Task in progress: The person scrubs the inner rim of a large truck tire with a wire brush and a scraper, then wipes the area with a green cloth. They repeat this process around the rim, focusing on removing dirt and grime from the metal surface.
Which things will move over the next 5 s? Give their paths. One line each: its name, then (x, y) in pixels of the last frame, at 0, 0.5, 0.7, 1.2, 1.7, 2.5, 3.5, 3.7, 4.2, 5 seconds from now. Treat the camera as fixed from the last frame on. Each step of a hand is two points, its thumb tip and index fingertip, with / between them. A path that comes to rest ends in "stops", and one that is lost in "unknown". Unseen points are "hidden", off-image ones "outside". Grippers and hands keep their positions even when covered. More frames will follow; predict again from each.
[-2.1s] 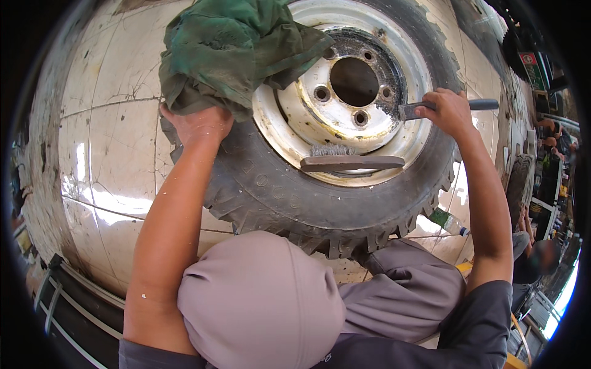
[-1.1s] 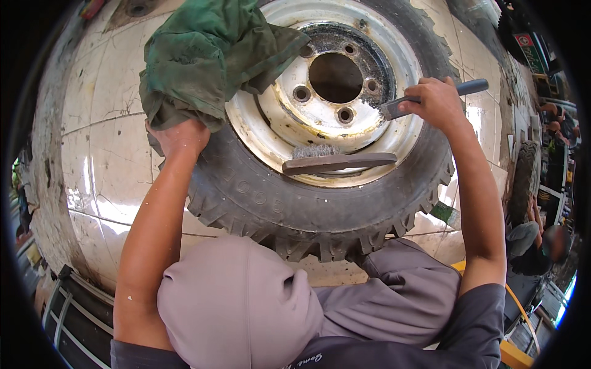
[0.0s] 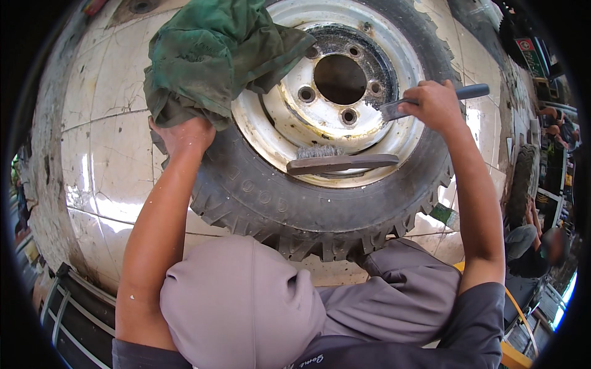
metal scraper with dark blue handle: (432, 102) (416, 109) (424, 137) (418, 145) (416, 145) (417, 143) (414, 148) stops
right hand: (402, 109)/(409, 102) (402, 114)/(406, 101) (415, 139)/(412, 112) (423, 152)/(406, 123) (419, 155)/(401, 126) (417, 152)/(401, 121) (415, 158)/(399, 129) stops

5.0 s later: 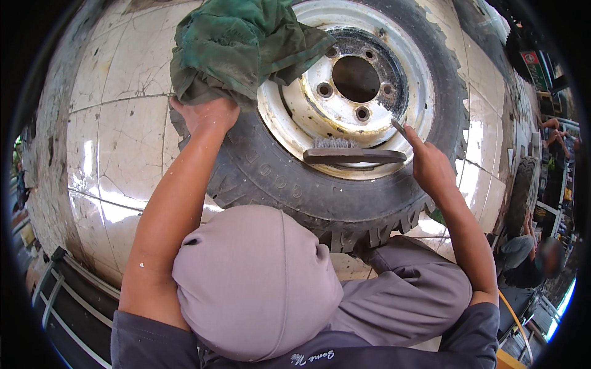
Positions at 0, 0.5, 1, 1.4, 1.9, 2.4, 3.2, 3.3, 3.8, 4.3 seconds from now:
metal scraper with dark blue handle: (421, 149) (428, 143) (433, 143) (435, 143) (430, 132) (430, 127) (430, 124) (433, 131) (434, 135) (434, 136)
left hand: (237, 91)/(205, 63) (237, 91)/(204, 65) (242, 85)/(211, 60) (246, 80)/(209, 56) (244, 81)/(208, 58) stops
right hand: (422, 156)/(407, 125) (427, 148)/(416, 121) (438, 151)/(426, 133) (441, 149)/(425, 133) (435, 139)/(423, 128) (437, 136)/(427, 127) (437, 133)/(428, 126) (437, 134)/(429, 128) (436, 137)/(427, 128) (438, 139)/(429, 130)

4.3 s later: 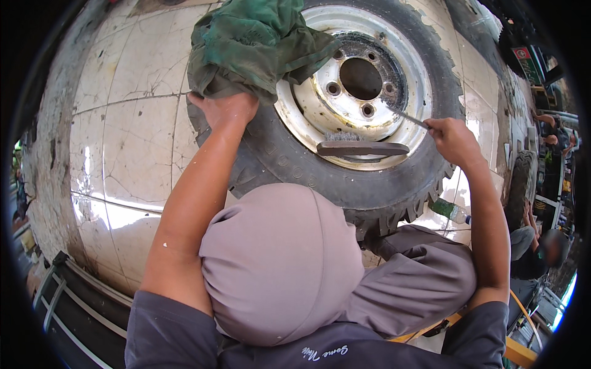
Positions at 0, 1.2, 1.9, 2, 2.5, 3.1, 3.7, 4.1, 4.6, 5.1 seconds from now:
metal scraper with dark blue handle: (433, 129) (418, 152) (421, 153) (421, 149) (424, 152) (423, 151) (421, 150) (427, 150) (425, 152) (428, 138)
right hand: (437, 131)/(428, 124) (408, 152)/(405, 136) (412, 148)/(409, 138) (413, 146)/(411, 137) (414, 148)/(413, 140) (415, 148)/(414, 139) (416, 147)/(413, 135) (417, 146)/(415, 135) (416, 149)/(414, 138) (421, 139)/(419, 129)

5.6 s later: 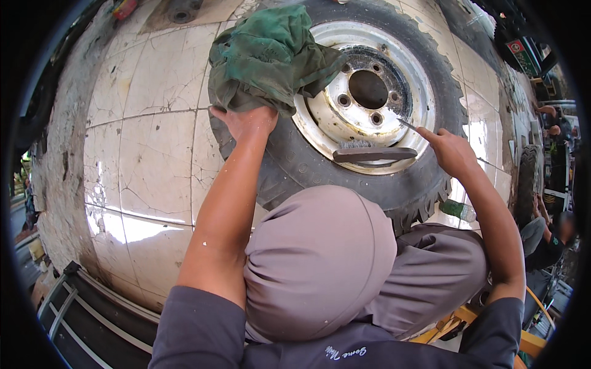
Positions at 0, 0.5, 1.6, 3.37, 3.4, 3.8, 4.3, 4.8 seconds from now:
right hand: (442, 145)/(420, 129) (437, 141)/(414, 129) (432, 129)/(410, 120) (438, 140)/(420, 127) stops

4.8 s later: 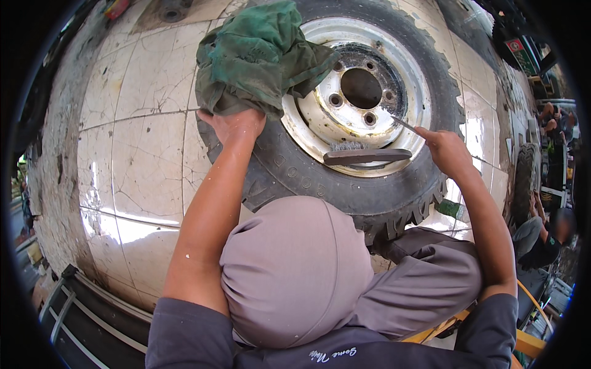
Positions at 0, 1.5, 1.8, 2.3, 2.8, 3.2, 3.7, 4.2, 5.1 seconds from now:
metal scraper with dark blue handle: (434, 141) (398, 164) (398, 163) (412, 163) (433, 154) (454, 150) (458, 152) (427, 148) (426, 148)
right hand: (435, 142)/(419, 126) (390, 156)/(398, 141) (391, 153)/(398, 140) (408, 149)/(412, 137) (429, 153)/(431, 144) (450, 150)/(454, 146) (453, 150)/(453, 129) (423, 147)/(422, 125) (422, 147)/(419, 126)

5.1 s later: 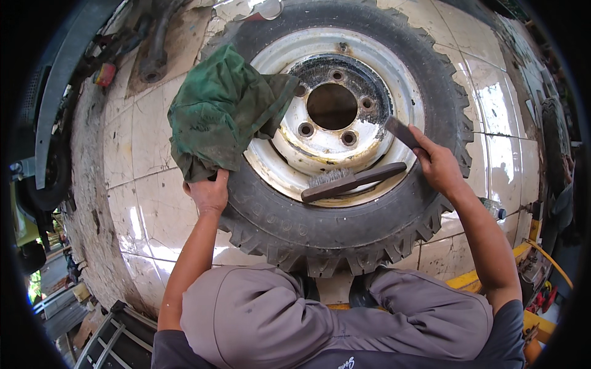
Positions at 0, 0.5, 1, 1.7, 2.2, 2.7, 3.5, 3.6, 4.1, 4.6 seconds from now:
metal scraper with dark blue handle: (422, 151) (420, 153) (420, 151) (420, 152) (419, 153) (416, 153) (357, 205) (352, 215) (348, 219) (348, 219)
wooden-handled wire brush: (354, 182) (354, 182) (354, 182) (354, 182) (354, 182) (354, 182) (354, 182) (354, 182) (356, 166) (389, 144)
right hand: (417, 151)/(408, 128) (416, 152)/(408, 127) (416, 151)/(408, 126) (418, 150)/(408, 126) (417, 152)/(405, 128) (416, 151)/(403, 127) (368, 217)/(354, 202) (365, 228)/(353, 219) (377, 180)/(374, 153) (407, 142)/(401, 115)

